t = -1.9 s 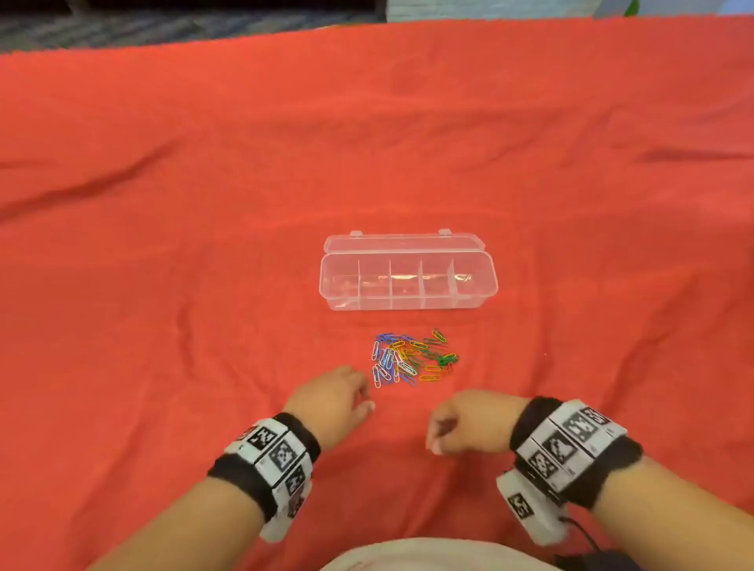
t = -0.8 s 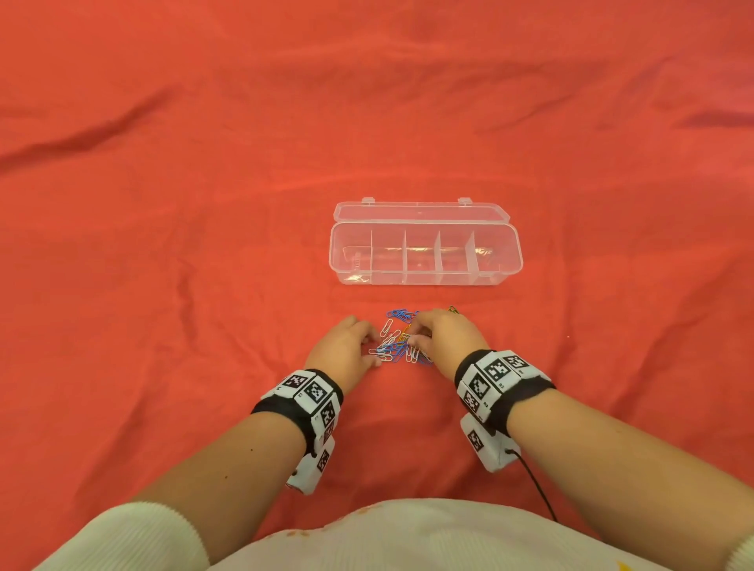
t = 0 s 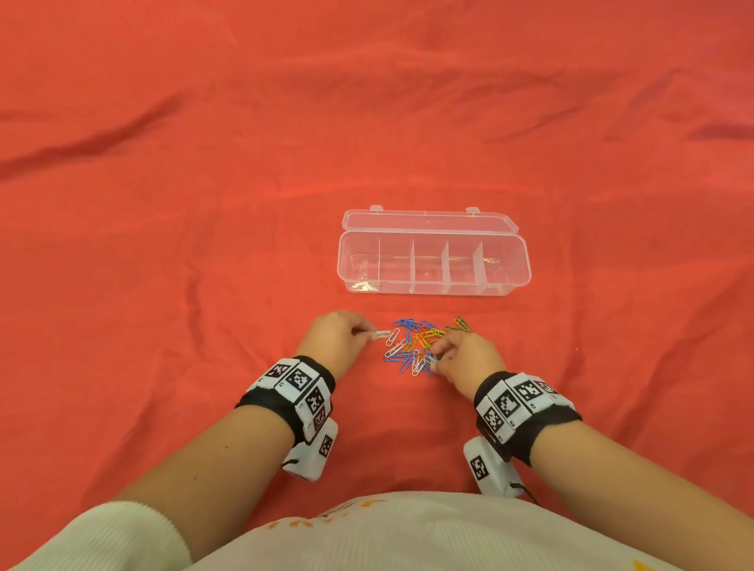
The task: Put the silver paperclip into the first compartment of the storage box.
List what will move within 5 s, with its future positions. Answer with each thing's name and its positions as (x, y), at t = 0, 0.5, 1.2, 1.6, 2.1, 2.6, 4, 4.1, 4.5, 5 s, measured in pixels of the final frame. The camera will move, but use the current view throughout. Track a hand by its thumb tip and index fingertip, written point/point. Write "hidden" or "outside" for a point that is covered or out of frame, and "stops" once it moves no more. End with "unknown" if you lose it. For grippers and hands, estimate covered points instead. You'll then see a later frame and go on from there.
silver paperclips: (382, 334) (360, 257) (359, 271) (359, 271) (359, 271) (359, 271) hidden hidden hidden hidden
silver paperclip: hidden hidden hidden (430, 347) (426, 347) (433, 348) (376, 258) (368, 261) (362, 267) hidden
left hand: (374, 333)/(376, 330) (355, 256)/(356, 260) (400, 354)/(396, 340) (392, 349)/(387, 350) (384, 354)/(383, 351) (382, 348)/(385, 345) (396, 376)/(383, 362) (393, 376)/(383, 363) (382, 370)/(381, 369) (402, 367)/(419, 354)
right hand: (434, 367)/(431, 357) (423, 360)/(437, 360) (440, 354)/(430, 346) (444, 352)/(433, 348) (423, 350)/(436, 349) (431, 348)/(442, 353) (382, 263)/(386, 260) (374, 263)/(375, 266) (373, 256)/(372, 261) (414, 371)/(422, 358)

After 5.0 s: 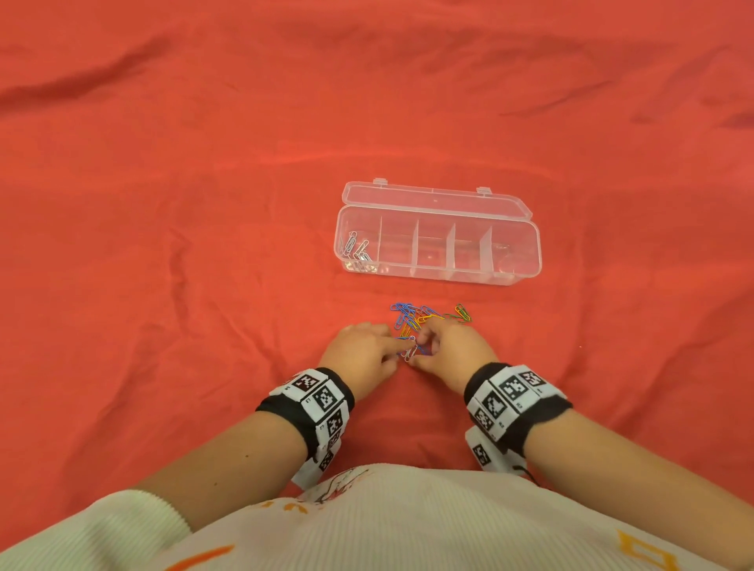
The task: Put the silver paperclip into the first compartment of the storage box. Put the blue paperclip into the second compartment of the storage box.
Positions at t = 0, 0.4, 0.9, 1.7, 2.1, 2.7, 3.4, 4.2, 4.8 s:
silver paperclip: (411, 352) (414, 356) (416, 357) (411, 342) (385, 248) hidden hidden hidden hidden
silver paperclip: (383, 354) (385, 356) (380, 353) (388, 344) (364, 245) (361, 268) (358, 291) (379, 233) hidden
blue paperclip: hidden hidden hidden hidden hidden hidden (404, 308) (424, 320) (413, 275)
left hand: (396, 355)/(415, 342) (382, 353)/(391, 356) (394, 369)/(379, 352) (382, 345)/(382, 345) (362, 251)/(363, 248) (356, 255)/(352, 251) (355, 294)/(351, 290) (374, 229)/(370, 234) (384, 353)/(384, 328)
right hand: (409, 359)/(418, 346) (412, 357)/(425, 355) (421, 362)/(428, 362) (418, 341)/(413, 339) (390, 247)/(391, 247) (391, 249)/(376, 247) (403, 320)/(398, 299) (422, 323)/(416, 319) (414, 276)/(408, 273)

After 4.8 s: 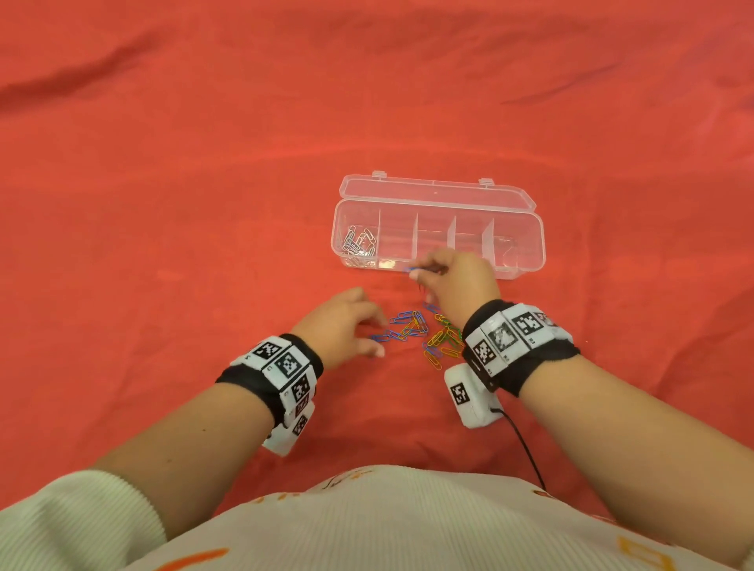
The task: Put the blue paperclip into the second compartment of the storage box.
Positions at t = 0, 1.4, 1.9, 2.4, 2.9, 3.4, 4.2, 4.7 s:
blue paperclip: (412, 271) (386, 239) hidden hidden hidden hidden (384, 257) (384, 257)
blue paperclips: (377, 338) (381, 338) (384, 341) (358, 273) (354, 256) (398, 226) (392, 242) (392, 242)
blue paperclips: hidden (432, 305) (432, 305) (432, 305) (432, 305) (432, 305) (429, 301) (416, 313)
left hand: (384, 351)/(384, 324) (380, 346)/(381, 332) (377, 349)/(386, 337) (356, 285)/(361, 273) (351, 269)/(356, 255) (395, 231)/(397, 227) (394, 316)/(401, 309) (400, 325)/(398, 322)
right hand: (414, 271)/(408, 268) (397, 248)/(391, 254) (392, 246)/(387, 254) (392, 254)/(396, 267) (394, 249)/(397, 253) (435, 288)/(430, 285) (431, 308)/(435, 302) (420, 315)/(423, 308)

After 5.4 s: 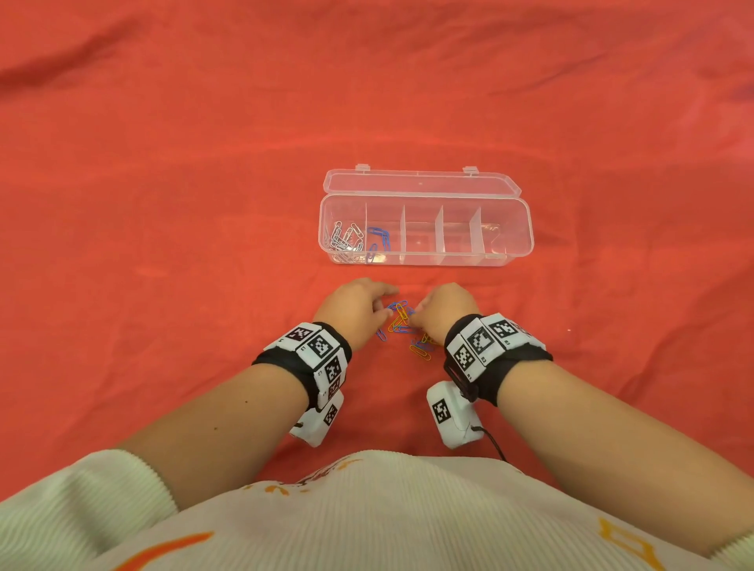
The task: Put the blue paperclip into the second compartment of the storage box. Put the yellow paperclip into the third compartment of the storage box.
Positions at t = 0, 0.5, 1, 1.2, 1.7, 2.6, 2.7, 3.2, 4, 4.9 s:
blue paperclips: (410, 312) (420, 294) (406, 236) (399, 224) hidden hidden hidden hidden hidden hidden
blue paperclip: hidden (389, 312) (360, 236) (373, 224) (380, 227) hidden hidden hidden hidden hidden
blue paperclip: (402, 330) (402, 330) (402, 330) (402, 330) (402, 330) (402, 330) (402, 330) (403, 332) (405, 332) (380, 230)
left hand: (389, 311)/(398, 289) (389, 320)/(389, 316) (364, 241)/(364, 237) (369, 231)/(370, 228) (380, 230)/(381, 216) (383, 338)/(378, 329) (383, 334)/(375, 330) (401, 341)/(401, 325) (400, 338)/(395, 335) (374, 227)/(367, 230)
right hand: (410, 320)/(419, 323) (418, 304)/(425, 301) (412, 243)/(403, 236) (409, 229)/(396, 224) (409, 234)/(396, 228) (425, 353)/(431, 346) (425, 352)/(427, 347) (427, 351)/(427, 351) (430, 343)/(430, 345) (410, 231)/(411, 244)

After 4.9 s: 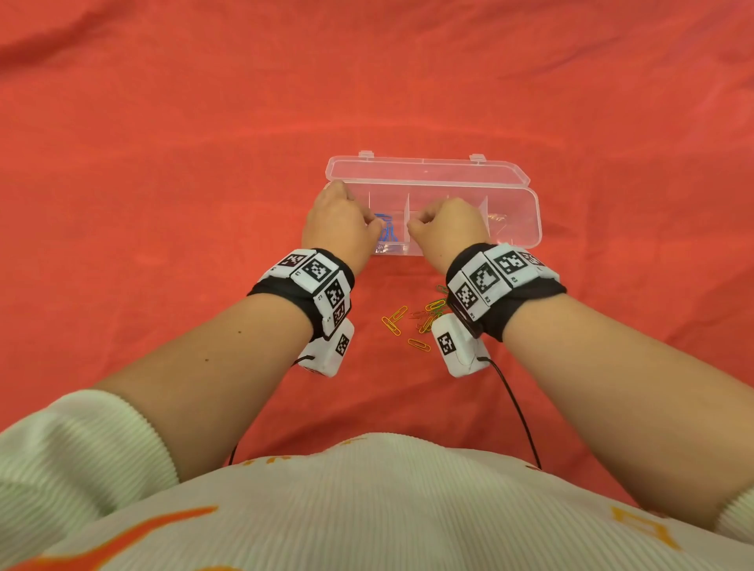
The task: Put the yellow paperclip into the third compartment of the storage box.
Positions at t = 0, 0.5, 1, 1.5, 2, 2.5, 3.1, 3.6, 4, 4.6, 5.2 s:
yellow paperclips: (394, 320) (394, 320) (394, 324) (398, 332) (393, 336) hidden hidden (430, 236) stops
yellow paperclip: (418, 345) (418, 345) (415, 350) (449, 335) (442, 342) (440, 337) (449, 220) hidden hidden hidden hidden
yellow paperclips: hidden hidden hidden hidden hidden hidden (437, 306) (437, 306) (437, 306) (424, 316) (424, 305)
left hand: (378, 216)/(370, 219) (394, 309)/(402, 295) (400, 332)/(399, 319) (397, 334)/(393, 329) (391, 338)/(389, 334) (389, 328)/(395, 319) (437, 214)/(427, 212) (437, 206)/(423, 229) (433, 307)/(430, 302) (425, 321)/(418, 315) (426, 311)/(429, 302)
right hand: (415, 220)/(415, 235) (425, 323)/(420, 315) (418, 354)/(422, 352) (446, 344)/(454, 334) (448, 346)/(445, 341) (450, 344)/(443, 340) (448, 223)/(449, 219) (461, 232)/(446, 227) (469, 296)/(461, 289) (461, 297)/(460, 301) (431, 308)/(430, 307)

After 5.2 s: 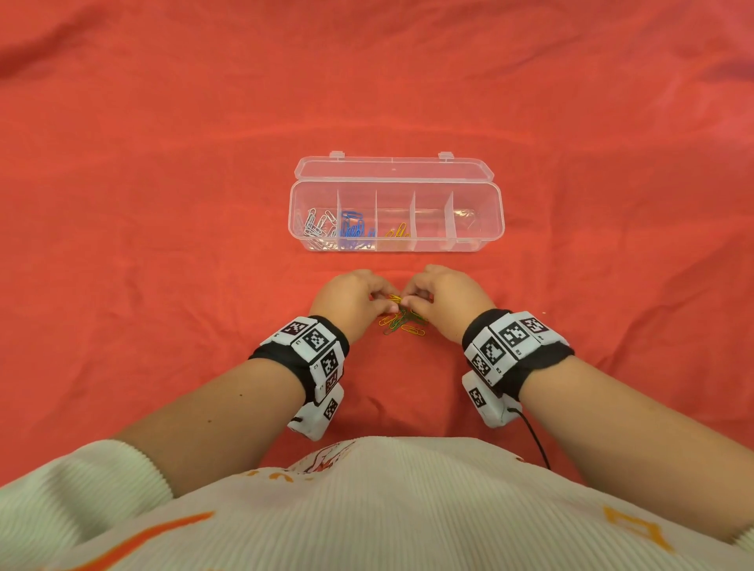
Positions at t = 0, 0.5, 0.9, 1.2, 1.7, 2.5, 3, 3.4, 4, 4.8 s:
yellow paperclips: (394, 298) (384, 306) (378, 307) (377, 306) (376, 306) (378, 306) (376, 243) (388, 220) (392, 225) (392, 225)
yellow paperclip: hidden hidden (414, 322) (414, 322) (414, 322) (407, 321) (424, 260) (404, 225) hidden hidden
left hand: (396, 304)/(399, 295) (388, 308)/(384, 307) (381, 309)/(376, 307) (380, 309)/(375, 307) (380, 310)/(374, 308) (380, 311)/(374, 309) (383, 247)/(375, 243) (394, 222)/(383, 218) (386, 268)/(388, 259) (389, 320)/(385, 315)
right hand: (401, 301)/(401, 300) (411, 329)/(416, 318) (422, 315)/(416, 298) (419, 309)/(419, 304) (429, 291)/(416, 279) (415, 323)/(412, 326) (416, 242)/(422, 244) (408, 210)/(414, 215) (410, 229)/(411, 236) (434, 316)/(436, 309)

